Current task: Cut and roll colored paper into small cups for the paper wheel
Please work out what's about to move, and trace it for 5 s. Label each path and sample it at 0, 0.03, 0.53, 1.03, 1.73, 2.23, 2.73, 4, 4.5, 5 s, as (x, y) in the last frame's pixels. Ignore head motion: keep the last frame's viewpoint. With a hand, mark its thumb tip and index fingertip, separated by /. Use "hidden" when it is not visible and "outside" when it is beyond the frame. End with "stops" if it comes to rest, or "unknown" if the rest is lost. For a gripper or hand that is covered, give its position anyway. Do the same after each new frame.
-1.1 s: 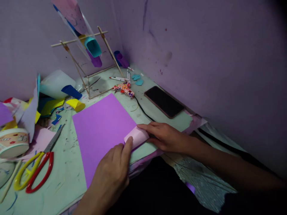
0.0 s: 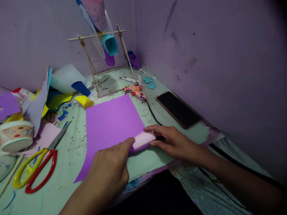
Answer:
small pink rolled paper cup: (143, 140) (144, 139) (139, 138) (134, 132) (130, 123) (129, 117) hidden hidden hidden hidden
large purple paper sheet: (113, 128) (113, 129) (112, 128) (110, 124) (108, 126) (108, 123) (110, 114) hidden hidden (114, 111)
left hand: (125, 154)/(135, 141) (126, 154)/(135, 141) (123, 154)/(126, 158) (122, 145)/(118, 155) unknown
right hand: (151, 143)/(143, 131) (151, 143)/(143, 130) (148, 139)/(143, 129) (142, 131)/(140, 129) (134, 119)/(135, 122) (132, 123)/(132, 118) (137, 132)/(135, 110) unknown

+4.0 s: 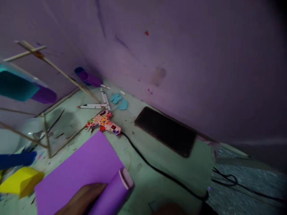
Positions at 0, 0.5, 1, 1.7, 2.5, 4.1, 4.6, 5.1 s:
small pink rolled paper cup: hidden hidden hidden hidden (107, 214) (38, 160) stops
large purple paper sheet: hidden hidden (72, 191) (86, 194) outside outside outside outside

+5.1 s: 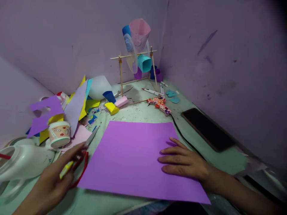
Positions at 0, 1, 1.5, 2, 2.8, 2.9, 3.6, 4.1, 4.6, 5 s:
large purple paper sheet: (141, 156) (133, 145) (137, 148) (139, 152) (136, 147) (136, 146) (133, 143) (132, 146) (136, 146) (138, 150)
left hand: (77, 171)/(88, 151) (102, 149)/(100, 160) unknown
right hand: (174, 172)/(161, 170) (165, 140)/(167, 137) (168, 136)/(172, 143) (166, 137)/(172, 142) (166, 134)/(170, 132) (167, 134)/(170, 131) (126, 149)/(134, 132) (147, 143)/(156, 127) (153, 149)/(152, 128) (160, 147)/(163, 139)

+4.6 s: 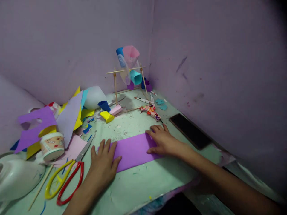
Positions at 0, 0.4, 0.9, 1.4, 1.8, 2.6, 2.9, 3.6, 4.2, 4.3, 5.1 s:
large purple paper sheet: (132, 151) (134, 154) (120, 148) (120, 151) (125, 153) (122, 150) (113, 157) (133, 121) (129, 131) (117, 147) (113, 158)
scissors with red and yellow handles: (76, 162) (76, 162) (76, 162) (76, 162) (76, 162) (76, 162) (76, 162) (77, 164) (76, 170) (69, 167) (93, 150)
left hand: (117, 154)/(116, 143) (105, 146)/(103, 140) (112, 147)/(110, 155) (106, 143)/(102, 153) (109, 142)/(108, 147) (100, 149)/(99, 152) (100, 148)/(102, 155) (71, 182)/(75, 165) (79, 177)/(76, 169) (77, 173)/(71, 167) (93, 151)/(85, 146)
right hand: (148, 153)/(146, 133) (154, 150)/(156, 142) (137, 157)/(137, 154) (137, 166)/(143, 175) (153, 155)/(142, 145) (140, 149)/(133, 137) (115, 148)/(121, 138) (136, 119)/(136, 118) (130, 127)/(129, 126) (118, 141)/(118, 139) (116, 103)/(117, 102)

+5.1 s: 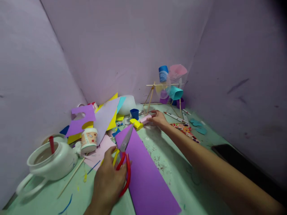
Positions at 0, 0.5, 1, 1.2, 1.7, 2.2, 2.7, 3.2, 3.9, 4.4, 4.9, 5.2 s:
small pink rolled paper cup: (146, 119) (162, 206) (155, 209) (156, 209) (165, 143) (159, 118) (157, 116) (156, 114) (160, 202) (173, 133) (161, 128) (161, 128)
scissors with red and yellow handles: (121, 153) (132, 150) (131, 151) (132, 151) (133, 149) (133, 148) (132, 148) (133, 148) (136, 147) (116, 148) (115, 164) (115, 177)
left hand: (124, 155)/(115, 147) (138, 155)/(127, 145) (137, 156)/(127, 146) (138, 155)/(127, 145) (138, 153)/(128, 144) (133, 152)/(127, 144) (133, 152)/(127, 144) (133, 152)/(127, 143) (136, 152)/(127, 142) (118, 154)/(105, 144) unknown
right hand: (148, 111)/(149, 111) (169, 199)/(168, 192) (160, 202)/(162, 199) (161, 201)/(161, 194) (173, 141)/(175, 140) (161, 119)/(164, 113) unknown

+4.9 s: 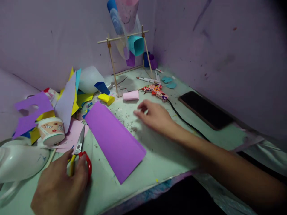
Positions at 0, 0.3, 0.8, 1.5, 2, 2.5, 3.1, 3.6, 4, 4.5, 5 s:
large purple paper sheet: (114, 137) (113, 137) (88, 123) (83, 110) (106, 124) (103, 128) (104, 142) (109, 150) (110, 152) (119, 128) (121, 131)
scissors with red and yellow handles: (74, 147) (73, 158) stops
right hand: (135, 114)/(138, 110) (127, 158)/(130, 138) (130, 148)/(136, 145) (130, 142)/(139, 141) (133, 143)/(143, 138) (132, 148)/(142, 143) (132, 154)/(142, 147) (141, 163)/(150, 151) (144, 163)/(154, 149) (148, 70)/(141, 72) (146, 56)/(137, 53)

